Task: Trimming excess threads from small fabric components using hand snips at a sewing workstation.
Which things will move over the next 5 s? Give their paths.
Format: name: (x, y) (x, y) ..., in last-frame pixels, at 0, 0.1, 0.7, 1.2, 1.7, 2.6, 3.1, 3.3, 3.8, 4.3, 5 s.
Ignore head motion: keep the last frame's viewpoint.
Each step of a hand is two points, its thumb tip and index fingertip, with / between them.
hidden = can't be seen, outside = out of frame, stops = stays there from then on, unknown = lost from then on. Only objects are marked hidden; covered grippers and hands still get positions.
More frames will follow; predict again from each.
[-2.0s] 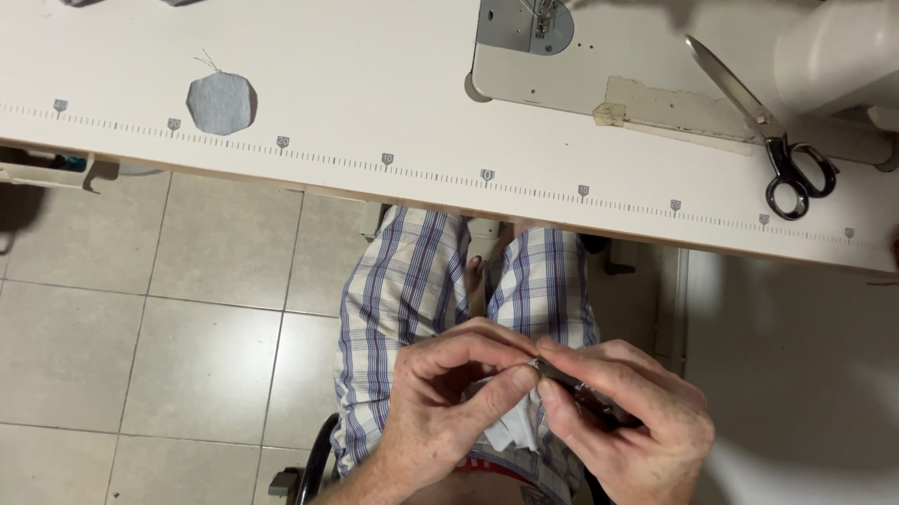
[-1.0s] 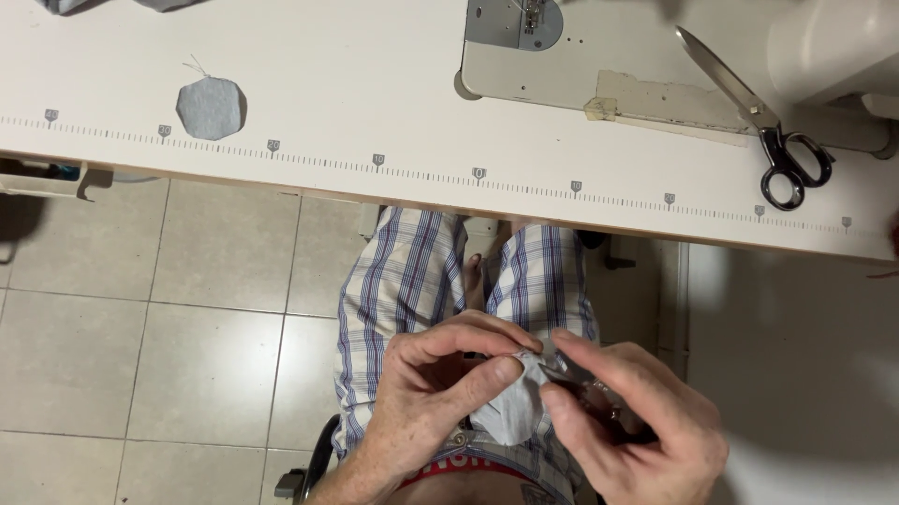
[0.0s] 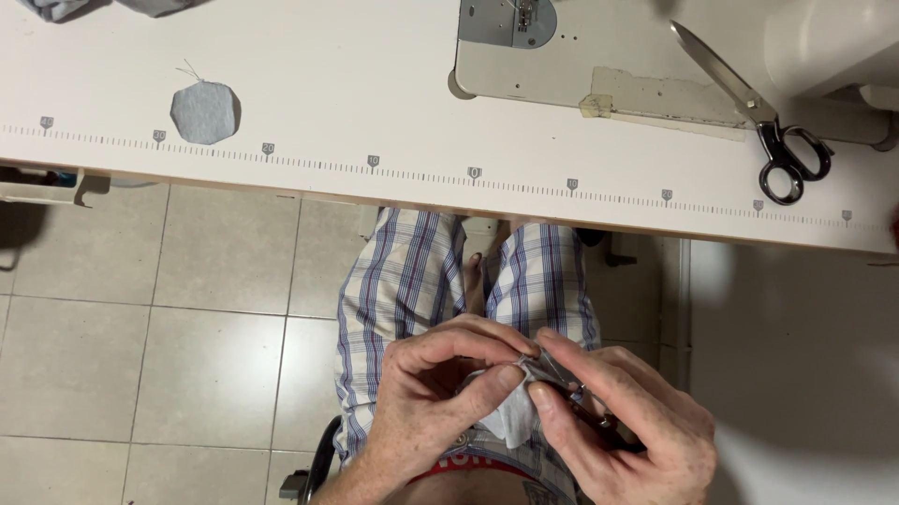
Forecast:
metal thread snips: (579, 393) (579, 391) (597, 394) (570, 396) (577, 396) (583, 394) (625, 374) (603, 362) (595, 356) (631, 330) (589, 348)
small light grey sewn fabric piece: (511, 412) (512, 412) (516, 411) (500, 407) (503, 404) (503, 406) (513, 402) (513, 400) (509, 398) (515, 388) (515, 387)
left hand: (517, 372)/(521, 361) (515, 372)/(520, 361) (516, 375)/(520, 365) (509, 367)/(512, 359) (504, 357)/(516, 352) (510, 357)/(518, 354) (512, 358)/(520, 349) (519, 364)/(522, 350) (515, 357)/(522, 346) (509, 353)/(516, 339) (514, 357)/(519, 329)
right hand: (531, 378)/(548, 331) (532, 378)/(548, 331) (542, 375)/(559, 333) (522, 379)/(537, 341) (530, 380)/(542, 334) (532, 370)/(543, 324) (541, 354)/(547, 332) (546, 344)/(541, 340) (541, 338)/(538, 335) (570, 309)/(565, 282) (526, 346)/(521, 306)

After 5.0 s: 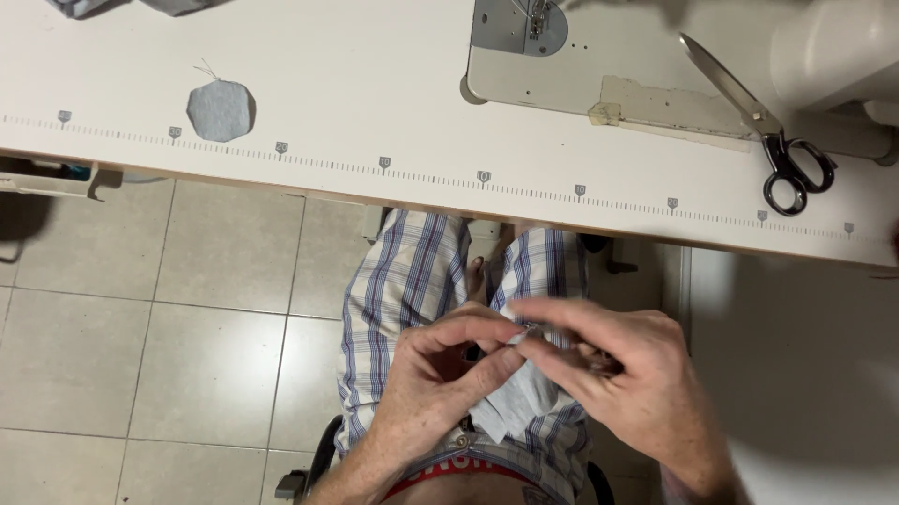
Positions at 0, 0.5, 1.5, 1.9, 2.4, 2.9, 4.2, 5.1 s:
metal thread snips: (590, 355) (569, 298) (588, 343) (551, 362) (552, 364) (612, 328) (574, 323) (573, 325)
small light grey sewn fabric piece: (517, 391) (489, 358) (470, 361) (467, 374) (470, 378) (483, 379) (476, 305) (500, 314)
left hand: (516, 363)/(522, 335) (487, 335)/(502, 313) (472, 329)/(476, 318) (479, 332)/(486, 322) (485, 335)/(488, 326) (493, 339)/(496, 331) (500, 338)/(488, 302) (492, 327)/(490, 311)
right hand: (528, 352)/(524, 313) (522, 290)/(514, 293) (569, 336)/(538, 287) (508, 352)/(529, 310) (511, 347)/(526, 306) (582, 330)/(589, 280) (500, 327)/(514, 304) (525, 330)/(514, 313)

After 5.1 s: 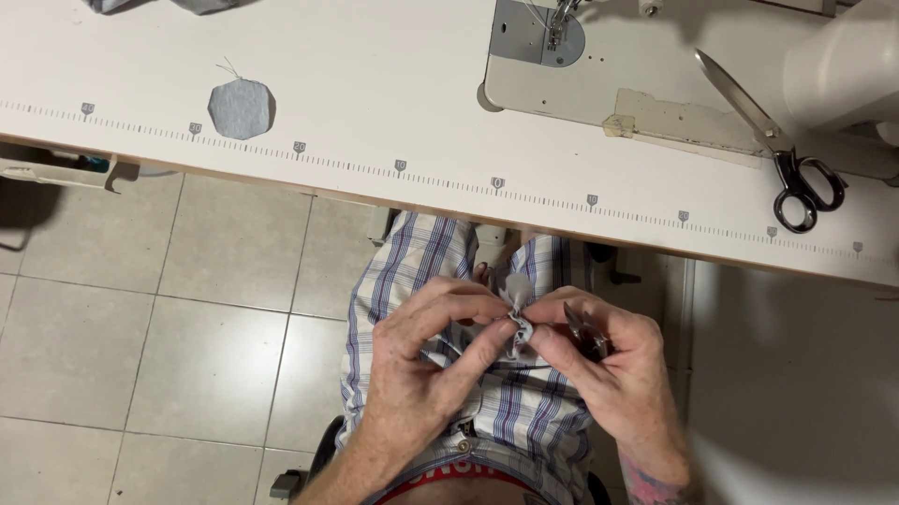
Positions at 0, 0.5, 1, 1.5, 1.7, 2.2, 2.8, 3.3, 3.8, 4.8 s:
metal thread snips: (586, 334) (596, 347) (594, 350) (582, 340) (581, 344) (595, 354) (605, 353) (580, 389) (586, 387) (574, 378)
small light grey sewn fabric piece: (514, 320) (513, 312) (514, 330) (513, 333) (507, 355) (511, 365) (521, 372) (515, 379) stops
left hand: (507, 334)/(505, 317) (516, 341)/(514, 329) (503, 342)/(501, 349) (509, 347)/(507, 325) (520, 352)/(519, 334) (513, 355)/(516, 331) (515, 365)/(518, 348) (515, 366)/(519, 347) (519, 369)/(522, 352) (519, 362)/(521, 348)
right hand: (537, 337)/(527, 319) (540, 336)/(536, 325) (544, 335)/(538, 335) (543, 341)/(533, 332) (539, 342)/(532, 345) (540, 346)/(533, 337) (558, 344)/(557, 323) (535, 377)/(548, 339) (543, 374)/(551, 336) (529, 364)/(546, 318)

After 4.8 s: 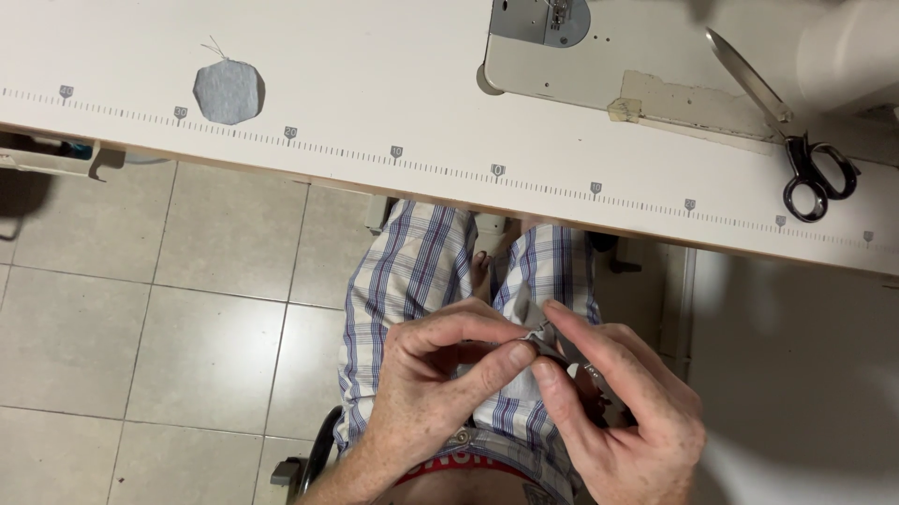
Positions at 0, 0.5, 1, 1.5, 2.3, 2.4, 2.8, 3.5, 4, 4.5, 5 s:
metal thread snips: (584, 372) (614, 375) (610, 374) (615, 310) (576, 359) (576, 359) (575, 355) (576, 363) (585, 375) (578, 373) (577, 372)
small light grey sewn fabric piece: (523, 376) (532, 363) (524, 367) (521, 359) (512, 359) (513, 359) (514, 362) (521, 356) (520, 363) stops
left hand: (527, 355)/(529, 340) (527, 353)/(530, 336) (524, 346)/(528, 330) (517, 337)/(522, 326) (515, 338)/(516, 327) (516, 339)/(517, 328) (520, 341)/(523, 334) (526, 342)/(530, 342) (521, 344)/(525, 332) (523, 347)/(526, 335) (527, 348)/(531, 336)
right hand: (536, 357)/(554, 310) (561, 356)/(590, 307) (552, 340)/(554, 330) (565, 304)/(556, 289) (535, 363)/(555, 316) (537, 364)/(554, 314) (534, 357)/(556, 309) (537, 355)/(551, 320) (541, 364)/(564, 329) (538, 361)/(554, 325) (538, 362)/(550, 324)

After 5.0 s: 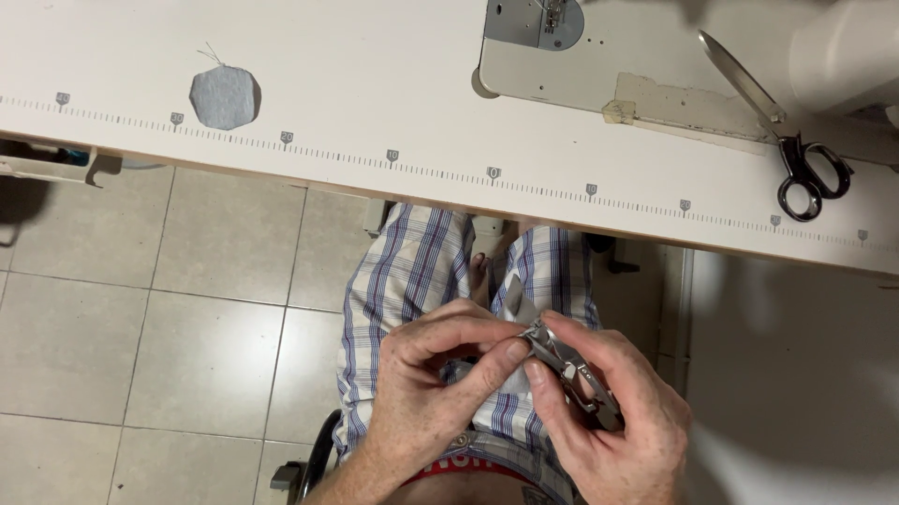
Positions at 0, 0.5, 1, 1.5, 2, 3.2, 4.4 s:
metal thread snips: (573, 375) (578, 378) (577, 376) (576, 372) (576, 373) (575, 377) (584, 400)
left hand: (524, 351)/(527, 339) (525, 350)/(528, 338) (528, 350)/(531, 337) (528, 349)/(531, 337) (529, 348)/(530, 340) (526, 350)/(529, 340) (505, 347)/(530, 332)
right hand: (534, 365)/(547, 326) (538, 366)/(552, 330) (537, 363)/(550, 327) (538, 363)/(551, 327) (539, 365)/(551, 325) (537, 367)/(551, 326) (503, 388)/(536, 361)

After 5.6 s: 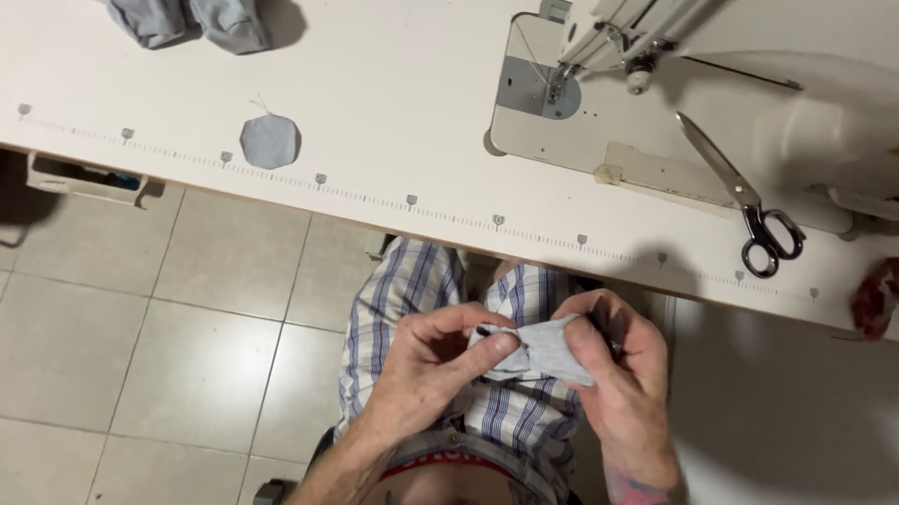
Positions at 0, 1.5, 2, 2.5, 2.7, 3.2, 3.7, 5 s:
metal thread snips: (607, 327) (571, 271) (594, 307) (551, 321) (547, 317) (544, 311) (558, 312) (551, 318)
small light grey sewn fabric piece: (537, 351) (479, 293) (475, 293) (475, 293) (474, 293) (482, 294) (489, 295) (491, 299)
left hand: (507, 347)/(517, 335) (476, 294)/(485, 288) (491, 303)/(492, 292) (491, 294)/(493, 285) (493, 295)/(496, 288) (501, 296)/(503, 289) (506, 297)/(510, 288) (511, 300)/(512, 293)
right hand: (573, 323)/(561, 323) (509, 286)/(510, 287) (544, 315)/(551, 288) (512, 312)/(521, 267) (508, 315)/(523, 260) (515, 320)/(525, 261) (521, 310)/(532, 256) (528, 323)/(529, 263)

